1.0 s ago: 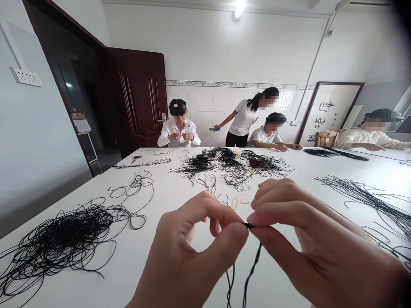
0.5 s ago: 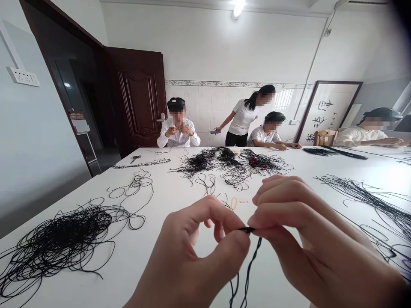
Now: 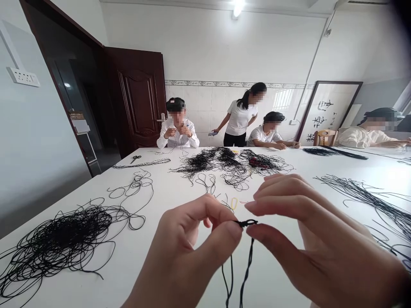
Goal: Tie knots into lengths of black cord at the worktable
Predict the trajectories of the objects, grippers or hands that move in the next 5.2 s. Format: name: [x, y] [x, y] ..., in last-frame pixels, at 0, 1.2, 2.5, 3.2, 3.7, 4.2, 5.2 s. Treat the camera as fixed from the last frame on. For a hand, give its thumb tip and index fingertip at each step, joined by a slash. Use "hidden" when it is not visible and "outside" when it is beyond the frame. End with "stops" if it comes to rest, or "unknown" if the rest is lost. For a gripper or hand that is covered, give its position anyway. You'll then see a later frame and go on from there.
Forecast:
black knotted cord: [245, 223] [246, 220] [242, 223] [243, 206] [242, 203] [236, 202] [236, 209]
left hand: [233, 221]/[229, 241] [234, 212]/[228, 241] [231, 215]/[226, 243] [236, 204]/[243, 213] [231, 203]/[239, 213] [226, 201]/[236, 212] [227, 216]/[239, 221]
right hand: [247, 222]/[249, 218] [256, 219]/[258, 232] [247, 222]/[240, 218] [245, 205]/[245, 210] [252, 200]/[254, 209] [251, 206]/[254, 212] unknown

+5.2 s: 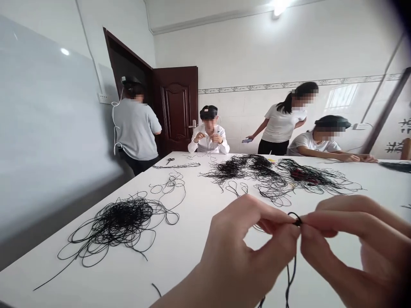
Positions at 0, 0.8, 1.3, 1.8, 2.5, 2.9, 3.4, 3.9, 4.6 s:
black knotted cord: [297, 222] [288, 210] [289, 213] [288, 212] [291, 220] [289, 232] [294, 242] [285, 226] [283, 223]
left hand: [285, 227]/[303, 234] [276, 214]/[289, 225] [275, 218]/[292, 227] [271, 214]/[286, 220] [271, 217]/[289, 229] [270, 224]/[285, 243] [267, 230]/[288, 249] [270, 218]/[279, 239] [261, 215]/[270, 233]

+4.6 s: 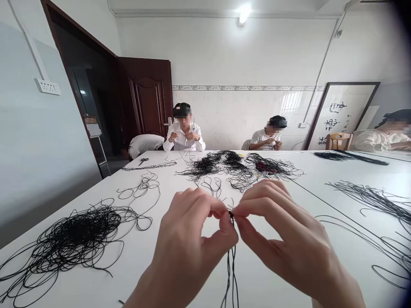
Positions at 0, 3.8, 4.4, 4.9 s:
black knotted cord: [231, 216] [247, 247] [238, 215] [234, 218]
left hand: [215, 211]/[221, 227] [240, 250]/[236, 260] [225, 217]/[237, 229] [227, 212]/[232, 229]
right hand: [242, 212]/[241, 224] [246, 242]/[246, 253] [242, 215]/[243, 232] [241, 218]/[240, 226]

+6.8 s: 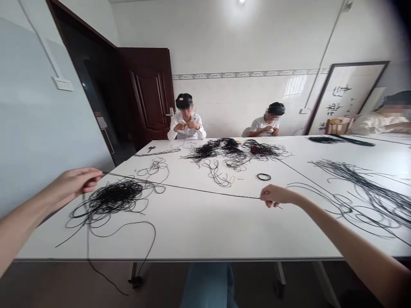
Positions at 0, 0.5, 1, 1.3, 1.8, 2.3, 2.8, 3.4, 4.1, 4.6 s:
black knotted cord: [106, 174] [205, 217] [207, 230] [206, 229] [202, 224] [203, 211] [209, 222] [208, 223] [212, 229] [210, 224]
left hand: [105, 174]/[102, 179] [206, 216]/[205, 225] [205, 228]/[206, 246] [206, 223]/[207, 240] [202, 222]/[194, 228] [202, 203]/[200, 216] [208, 218]/[206, 234] [207, 221]/[206, 235] [208, 230]/[211, 246] [198, 228]/[205, 230]
right hand: [255, 191]/[256, 192] [214, 211]/[210, 214] [210, 222]/[214, 234] [207, 223]/[213, 234] [226, 194]/[222, 206] [207, 218]/[208, 222] [219, 214]/[219, 227] [228, 221]/[225, 221] [221, 224]/[218, 234] [223, 223]/[218, 224]

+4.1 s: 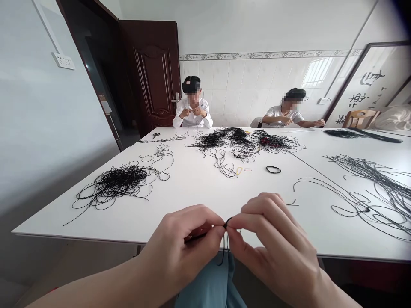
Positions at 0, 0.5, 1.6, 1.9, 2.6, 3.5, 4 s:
black knotted cord: [225, 226] [223, 220] [222, 221] [222, 221] [223, 221] [243, 212] [255, 196]
left hand: [221, 226]/[224, 245] [208, 223]/[216, 224] [216, 224]/[215, 231] [210, 222]/[216, 233] [220, 224]/[221, 228] [240, 215]/[238, 225] [249, 201]/[252, 207]
right hand: [237, 220]/[234, 232] [239, 219]/[235, 221] [237, 223]/[234, 233] [232, 218]/[230, 231] [231, 213]/[232, 226] [248, 212]/[250, 223] [260, 198]/[260, 207]

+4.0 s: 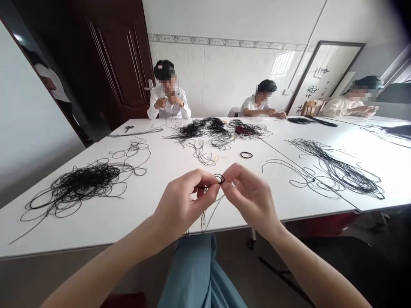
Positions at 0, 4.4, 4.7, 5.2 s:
black knotted cord: [220, 180] [193, 126] [194, 125] [196, 123]
left hand: [215, 185]/[218, 190] [189, 128]/[190, 132] stops

